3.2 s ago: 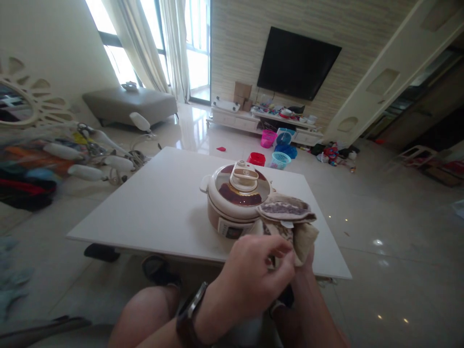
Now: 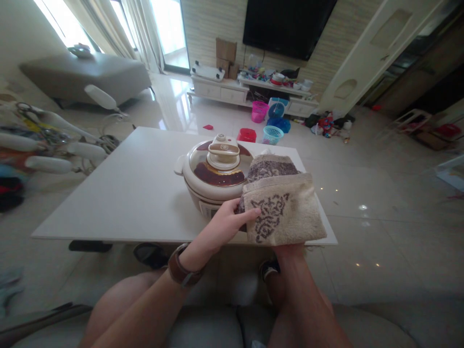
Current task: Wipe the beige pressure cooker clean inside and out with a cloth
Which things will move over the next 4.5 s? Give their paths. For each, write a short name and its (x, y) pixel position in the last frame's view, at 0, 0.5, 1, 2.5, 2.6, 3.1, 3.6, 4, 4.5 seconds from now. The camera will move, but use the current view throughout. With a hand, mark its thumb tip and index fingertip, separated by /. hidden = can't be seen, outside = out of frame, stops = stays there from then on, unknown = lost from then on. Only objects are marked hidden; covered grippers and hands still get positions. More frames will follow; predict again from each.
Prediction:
beige and brown patterned cloth: (281, 201) (270, 195) (287, 204) (262, 171) (261, 172) (257, 173) (257, 174) (257, 173) (260, 171)
left hand: (263, 210)/(261, 204) (278, 226)/(280, 209) (243, 210)/(252, 199) (187, 180)/(187, 173) (187, 181)/(187, 173) (186, 181)/(186, 172) (186, 181)/(186, 172) (189, 183)/(186, 171) (196, 187)/(185, 171)

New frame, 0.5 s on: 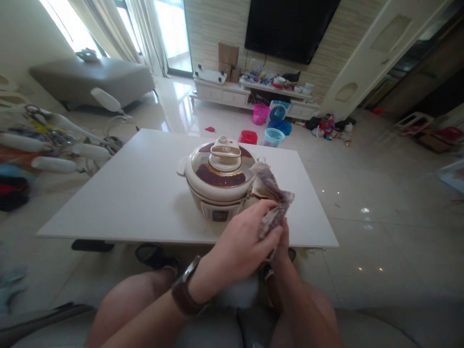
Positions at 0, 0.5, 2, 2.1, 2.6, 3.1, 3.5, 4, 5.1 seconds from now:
beige and brown patterned cloth: (270, 196) (287, 206) (263, 173) (262, 174) (258, 175) (258, 176) (258, 175) (261, 173) (243, 174)
left hand: (278, 227)/(280, 210) (245, 211)/(253, 200) (189, 182)/(189, 174) (189, 182)/(189, 174) (188, 182)/(189, 174) (188, 182)/(189, 174) (191, 184)/(188, 173) (197, 188)/(188, 172) (206, 189)/(191, 172)

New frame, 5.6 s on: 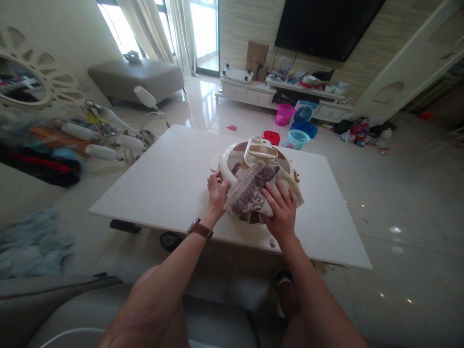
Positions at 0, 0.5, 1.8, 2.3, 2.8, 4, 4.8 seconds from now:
beige and brown patterned cloth: (260, 189) (275, 186) hidden (280, 210) hidden (289, 201) (282, 183)
left hand: (226, 180)/(222, 171) (226, 180)/(223, 172) (224, 180)/(221, 171) (223, 180)/(221, 171) (222, 180)/(221, 170) (224, 180)/(221, 170) (220, 182)/(224, 185)
right hand: (263, 204)/(266, 186) (274, 205)/(280, 187) unknown

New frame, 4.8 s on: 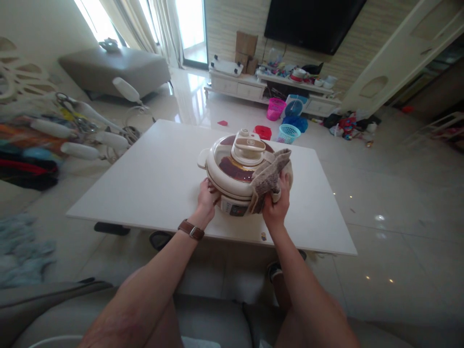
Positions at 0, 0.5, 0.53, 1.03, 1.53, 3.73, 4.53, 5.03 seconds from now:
beige pressure cooker: (241, 174) (241, 174) (241, 174) (246, 166) (247, 165) (255, 165) (242, 165) (254, 162)
beige and brown patterned cloth: (271, 177) (279, 174) (279, 174) (282, 166) (280, 169) hidden (264, 162) (264, 172)
left hand: (209, 178)/(213, 182) (214, 179)/(213, 177) (215, 179)/(213, 177) (228, 182)/(221, 173) unknown
right hand: (267, 189)/(276, 176) (276, 184)/(280, 176) (276, 184)/(281, 176) (281, 174)/(289, 162) (273, 181)/(285, 166) unknown

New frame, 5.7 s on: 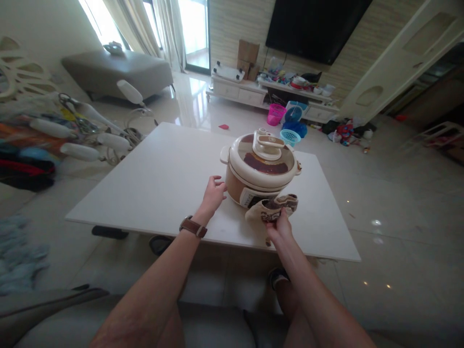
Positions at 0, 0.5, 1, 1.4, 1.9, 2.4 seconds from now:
beige and brown patterned cloth: (272, 208) (262, 210) (286, 195) (307, 203) (276, 210) (258, 207)
left hand: (226, 186)/(222, 179) (231, 188)/(228, 181) (231, 187)/(229, 182) (244, 194)/(247, 198) (249, 187)/(265, 196) unknown
right hand: (282, 206)/(278, 202) (273, 207)/(268, 203) (292, 199)/(288, 195) (318, 200)/(310, 188) unknown

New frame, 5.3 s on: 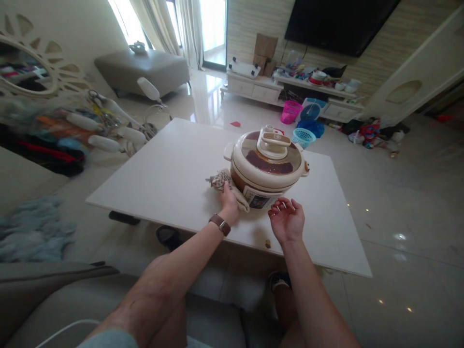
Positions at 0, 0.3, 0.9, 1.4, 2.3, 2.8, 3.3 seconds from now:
beige and brown patterned cloth: (226, 188) (236, 190) (235, 171) (223, 177) (226, 160) (256, 158) (236, 154)
left hand: (227, 180)/(232, 179) (245, 193)/(248, 190) (248, 186)/(245, 177) (224, 172)/(230, 171) (234, 166)/(234, 160) (263, 184)/(264, 165) (250, 173)/(250, 162)
right hand: (291, 200)/(285, 202) (297, 201)/(292, 202) (297, 202)/(292, 203) (293, 205)/(290, 205) (294, 206)/(292, 205) (300, 208)/(298, 207) (301, 207)/(298, 206)

